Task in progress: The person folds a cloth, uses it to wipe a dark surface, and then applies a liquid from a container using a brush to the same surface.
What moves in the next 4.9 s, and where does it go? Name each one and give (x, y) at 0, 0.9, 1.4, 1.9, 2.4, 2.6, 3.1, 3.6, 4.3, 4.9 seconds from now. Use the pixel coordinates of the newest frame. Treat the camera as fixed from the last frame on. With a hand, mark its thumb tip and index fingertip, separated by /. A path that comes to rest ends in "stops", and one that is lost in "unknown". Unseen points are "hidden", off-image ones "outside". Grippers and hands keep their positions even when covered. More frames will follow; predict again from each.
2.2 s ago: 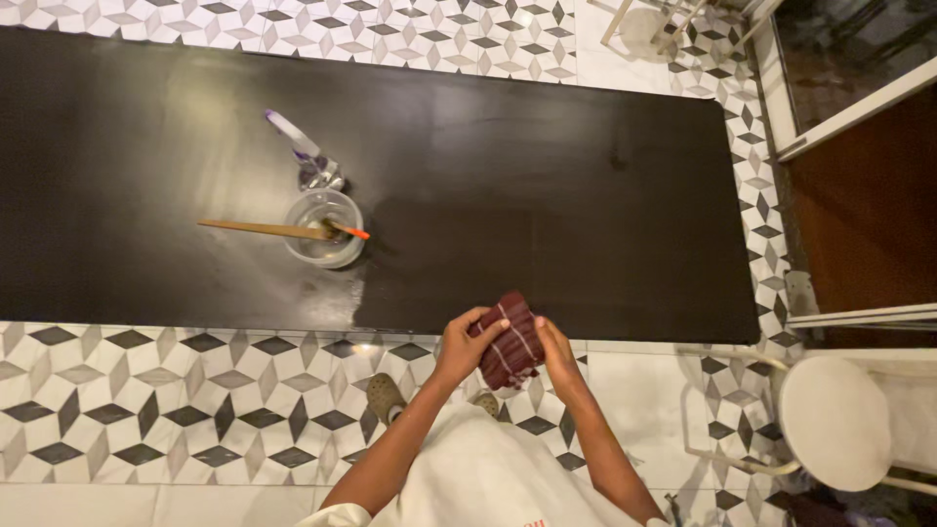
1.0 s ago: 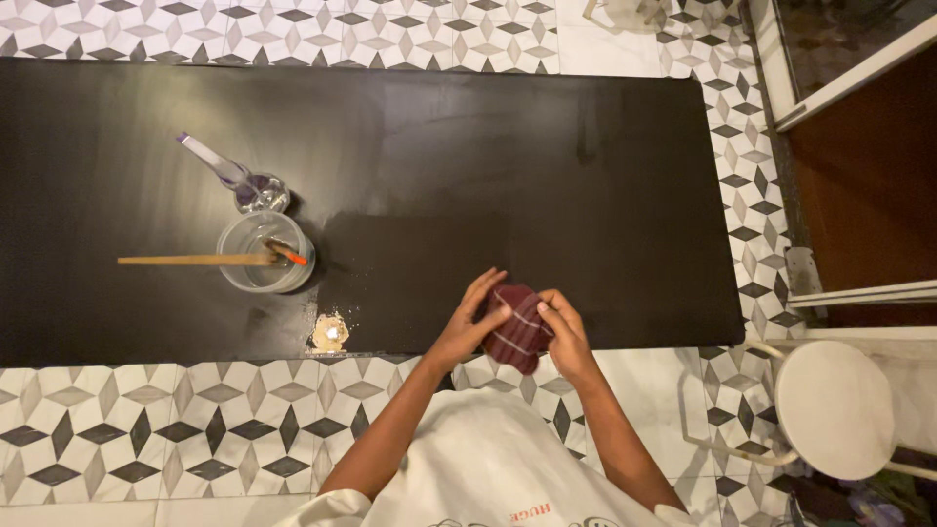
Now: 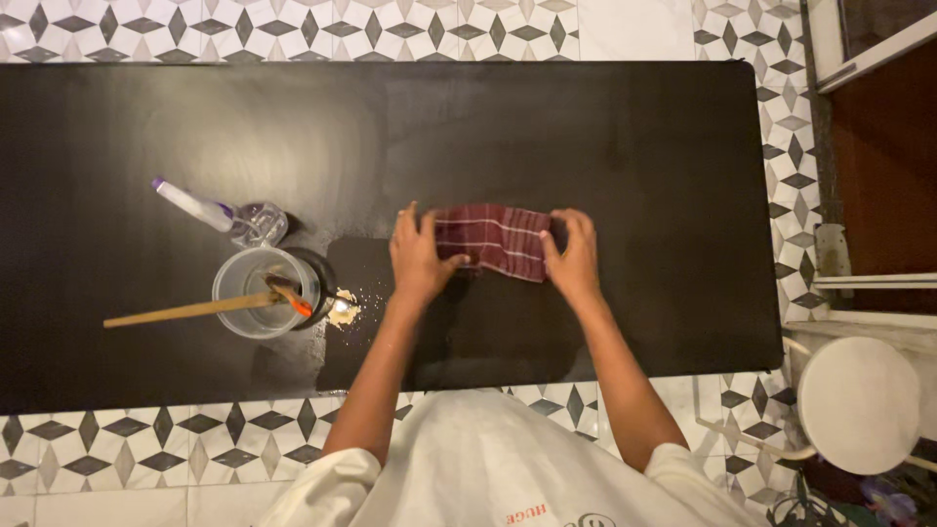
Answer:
maroon checked cloth: (492, 240) (482, 239) (482, 279) (470, 333) (467, 355) (460, 359) (415, 364) (424, 370) (432, 249) (401, 245)
left hand: (463, 259)/(434, 214) (490, 253)/(485, 225) (489, 291)/(484, 267) (479, 346)/(474, 321) (473, 369)/(471, 350) (467, 374)/(469, 355) (421, 376)/(421, 362) (408, 348)/(422, 346) (416, 250)/(409, 239) (408, 254)/(395, 227)
right hand: (544, 231)/(555, 212) (503, 248)/(507, 217) (501, 287)/(500, 255) (493, 341)/(490, 308) (491, 364)/(487, 331) (487, 369)/(484, 337) (438, 375)/(435, 345) (442, 354)/(441, 333) (452, 251)/(451, 230) (414, 255)/(418, 222)

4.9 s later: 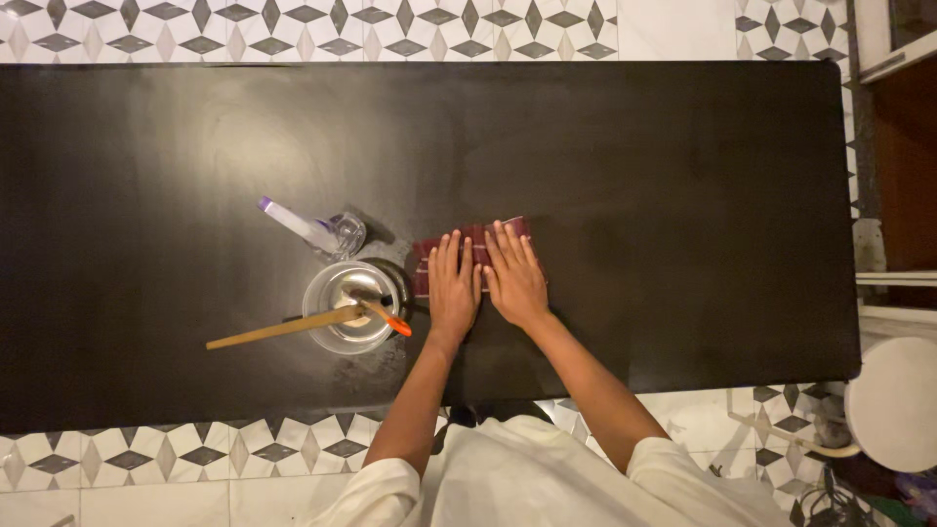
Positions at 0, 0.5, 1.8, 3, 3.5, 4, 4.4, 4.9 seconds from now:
maroon checked cloth: (473, 256) (467, 287) (480, 405) (490, 366) (472, 322) (453, 254) (448, 276) (445, 337)
clear plastic container: (354, 306) (354, 306) (354, 306) (369, 309) (343, 330) stops
left hand: (479, 265)/(466, 237) (475, 298)/(467, 278) (482, 417)/(473, 402) (441, 337)/(416, 310) (463, 331)/(450, 307) (439, 287)/(429, 254) (444, 313)/(427, 286) (452, 378)/(438, 352)
right hand: (486, 267)/(490, 232) (489, 298)/(480, 268) (500, 413)/(486, 391) (516, 351)/(504, 332) (488, 308)/(479, 290) (441, 267)/(435, 228) (445, 289)/(426, 264) (448, 348)/(430, 338)

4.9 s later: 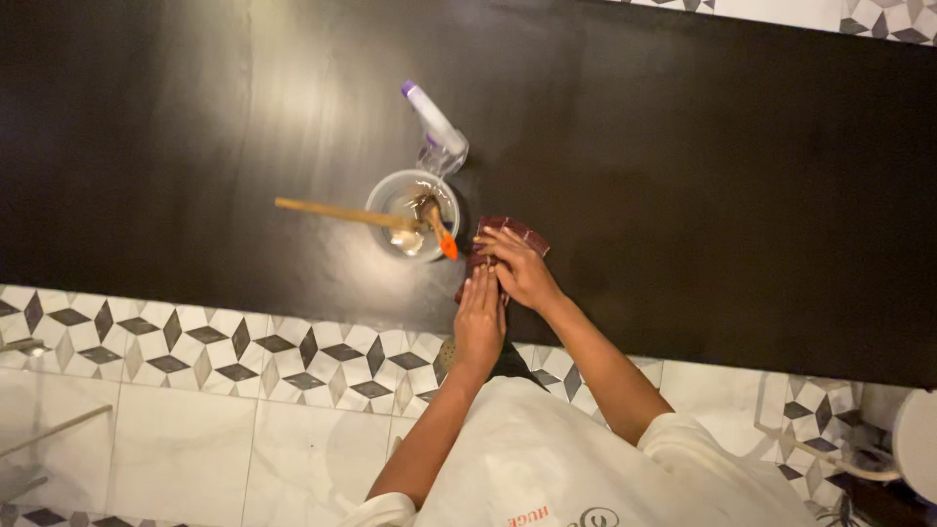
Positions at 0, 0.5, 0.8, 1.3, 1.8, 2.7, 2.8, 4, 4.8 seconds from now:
maroon checked cloth: (499, 255) (499, 322) (495, 342) (528, 363) (544, 235) (501, 232) (502, 255) (597, 353) (555, 209)
left hand: (498, 297)/(489, 268) (485, 368)/(482, 341) (487, 394)/(480, 363) (520, 398)/(519, 363) (518, 255)/(528, 229) (494, 291)/(495, 267) (489, 313)/(489, 293) (579, 354)/(595, 339) (550, 229)/(551, 200)
right hand: (500, 266)/(485, 254) (496, 336)/(478, 323) (492, 356)/(475, 345) (546, 350)/(536, 333) (548, 235)/(553, 216) (495, 257)/(492, 246) (497, 280)/(491, 267) (599, 342)/(600, 329) (559, 230)/(578, 191)

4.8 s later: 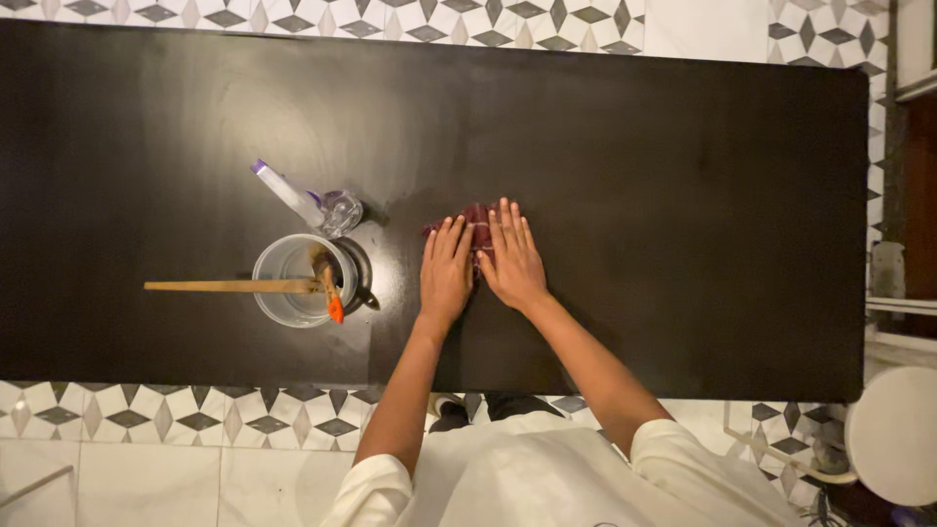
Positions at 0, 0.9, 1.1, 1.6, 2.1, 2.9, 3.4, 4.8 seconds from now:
maroon checked cloth: (473, 231) (448, 330) (449, 356) (508, 382) (577, 247) (549, 264) (529, 349) (570, 231)
left hand: (470, 253)/(467, 223) (455, 345)/(448, 325) (452, 368)/(447, 353) (501, 384)/(497, 374) (570, 256)/(566, 238) (527, 287)/(525, 267) (513, 371)/(514, 354) (559, 248)/(569, 217)
right hand: (480, 252)/(496, 211) (475, 345)/(459, 310) (475, 368)/(459, 337) (524, 378)/(514, 356) (596, 249)/(592, 230) (541, 285)/(536, 244) (530, 370)/(520, 336) (584, 237)/(581, 222)

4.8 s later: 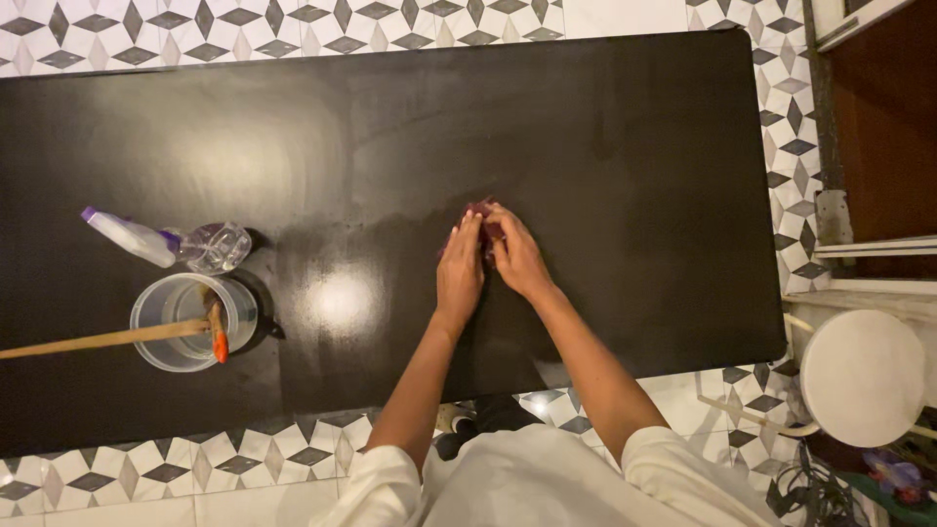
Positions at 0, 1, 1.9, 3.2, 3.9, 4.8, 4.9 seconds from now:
maroon checked cloth: (482, 230) (462, 347) (502, 350) (459, 371) (515, 340) (519, 369) (523, 369)
left hand: (474, 248)/(476, 216) (450, 363)/(456, 337) (487, 361)/(505, 335) (433, 383)/(438, 359) (497, 347)/(507, 333) (502, 386)/(512, 368) (500, 387)/(516, 364)
right hand: (498, 234)/(491, 219) (481, 355)/(468, 340) (524, 361)/(517, 344) (462, 379)/(448, 361) (513, 343)/(531, 314) (526, 373)/(526, 356) (524, 374)/(532, 349)

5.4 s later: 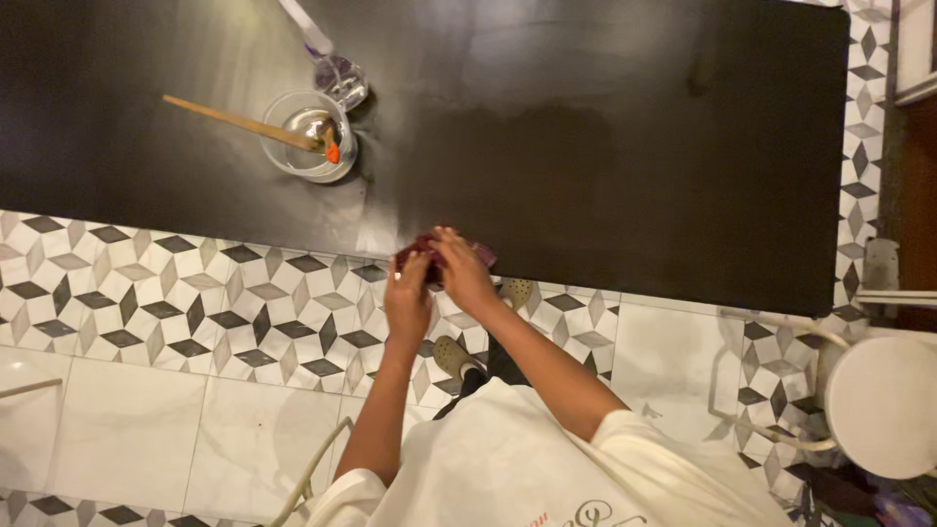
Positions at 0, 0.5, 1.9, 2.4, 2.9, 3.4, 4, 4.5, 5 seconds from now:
maroon checked cloth: (439, 259) (422, 257) (410, 151) (502, 157) (541, 255) (555, 203) (553, 138) (537, 151) (490, 138)
left hand: (418, 283)/(427, 253) (406, 292)/(402, 256) (403, 194)/(397, 157) (484, 187)/(489, 153) (514, 277)/(531, 247) (528, 229)/(543, 198) (530, 164)/(542, 132) (515, 180)/(520, 149) (473, 165)/(474, 130)
right hand: (446, 263)/(434, 242) (428, 268)/(422, 240) (411, 161)/(390, 132) (505, 165)/(500, 130) (546, 264)/(546, 232) (550, 210)/(562, 180) (551, 146)/(560, 116) (526, 156)/(553, 127) (486, 146)/(487, 114)

